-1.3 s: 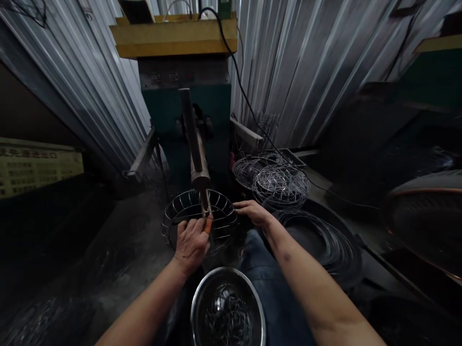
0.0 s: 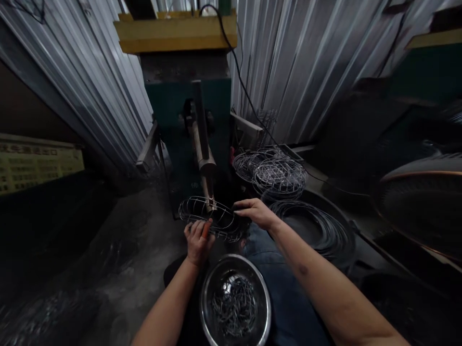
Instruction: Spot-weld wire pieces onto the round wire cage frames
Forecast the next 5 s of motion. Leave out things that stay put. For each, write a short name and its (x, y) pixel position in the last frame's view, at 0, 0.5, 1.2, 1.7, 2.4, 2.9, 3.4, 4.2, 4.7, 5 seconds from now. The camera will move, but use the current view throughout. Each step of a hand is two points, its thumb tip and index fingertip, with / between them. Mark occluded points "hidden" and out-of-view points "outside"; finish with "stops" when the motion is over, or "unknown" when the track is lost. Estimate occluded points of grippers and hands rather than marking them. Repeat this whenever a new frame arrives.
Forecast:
left hand: (210, 232)/(211, 221) (211, 225)/(205, 211) (217, 225)/(209, 211) (218, 226)/(210, 211) (221, 226)/(208, 211) (221, 223)/(205, 212) unknown
right hand: (234, 214)/(230, 207) (220, 204)/(218, 200) (229, 207)/(228, 202) (232, 208)/(232, 205) (228, 202)/(228, 202) (222, 200)/(222, 200) (234, 207)/(232, 203) (238, 209)/(238, 205) (236, 208)/(237, 206) (226, 200)/(226, 199)

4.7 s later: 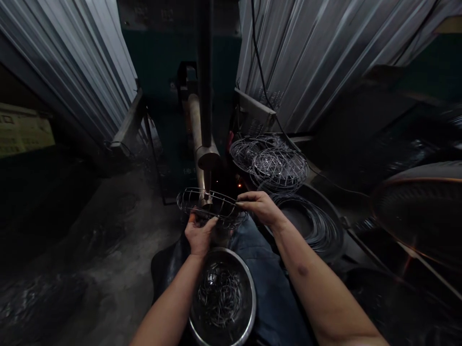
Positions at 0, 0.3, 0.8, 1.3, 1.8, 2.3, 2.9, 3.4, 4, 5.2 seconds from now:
left hand: (216, 216)/(204, 210) (215, 214)/(204, 211) (215, 214)/(204, 211) (210, 213)/(202, 213) (204, 213)/(203, 215) (203, 214)/(205, 217) (201, 215)/(209, 218) (198, 212)/(210, 220) (216, 224)/(201, 208) unknown
right hand: (236, 205)/(236, 202) (225, 196)/(225, 193) (233, 198)/(231, 194) (231, 197)/(229, 194) (224, 194)/(223, 191) (213, 192)/(210, 191) (234, 201)/(232, 196) (223, 194)/(222, 189) (239, 208)/(238, 203) (226, 196)/(223, 193)

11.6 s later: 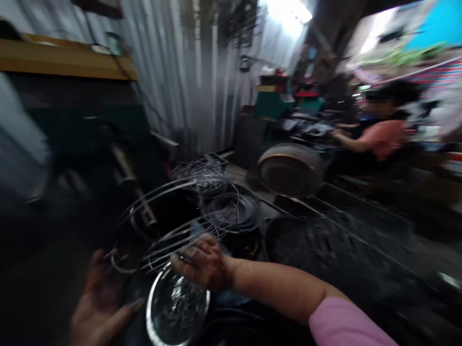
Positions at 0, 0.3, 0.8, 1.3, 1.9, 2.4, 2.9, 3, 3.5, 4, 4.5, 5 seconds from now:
round wire cage frame with parallel bars: (175, 224) (124, 255) (147, 240) (145, 235) (144, 233) (132, 227) (133, 228) (133, 228) (132, 228) (130, 224) (135, 222) (130, 223)
small bent wire pieces: hidden hidden hidden hidden hidden hidden hidden hidden hidden (181, 261) (198, 244) (155, 225)
right hand: (185, 267)/(167, 262) (154, 279)/(137, 270) (167, 214)/(165, 214) (165, 208)/(168, 208) (166, 203)/(170, 201) (182, 275)/(177, 277) (191, 301)/(192, 307) (197, 305)/(196, 310) (164, 306)/(161, 307) (179, 262)/(179, 261) (197, 245)/(199, 244) (160, 225)/(155, 230)

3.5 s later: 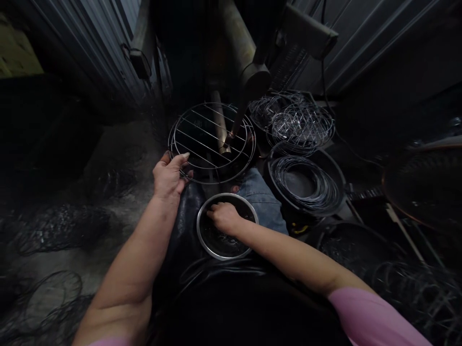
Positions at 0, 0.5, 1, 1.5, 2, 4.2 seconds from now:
round wire cage frame with parallel bars: (212, 143) (211, 137) (215, 137) (210, 136) (210, 132) (215, 129)
small bent wire pieces: hidden (243, 201) (264, 194) (237, 153) (227, 154) (237, 145)
left hand: (189, 154)/(179, 156) (188, 150)/(176, 155) (193, 149)/(182, 150) (188, 143)/(176, 142) (187, 138)/(177, 136) unknown
right hand: (212, 218)/(208, 216) (243, 201)/(240, 198) (264, 195)/(264, 194) (244, 156)/(235, 159) (228, 162)/(223, 165) (241, 145)/(247, 146)

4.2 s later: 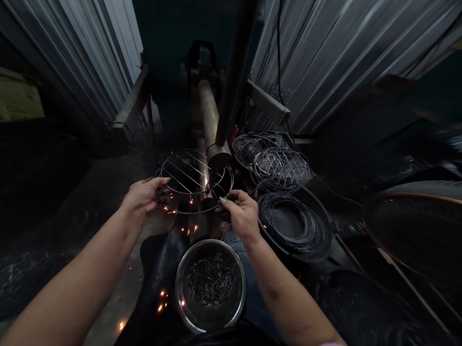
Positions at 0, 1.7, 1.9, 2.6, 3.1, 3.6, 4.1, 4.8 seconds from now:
small bent wire pieces: (217, 197) (209, 194) (210, 193) (215, 197) (228, 217) (202, 206) (209, 198) (209, 198)
right hand: (221, 198)/(227, 198) (212, 198)/(210, 199) (212, 197)/(209, 199) (219, 199)/(215, 201) (230, 220)/(229, 220) (204, 209)/(200, 208) (212, 202)/(208, 199) (213, 203)/(209, 202)

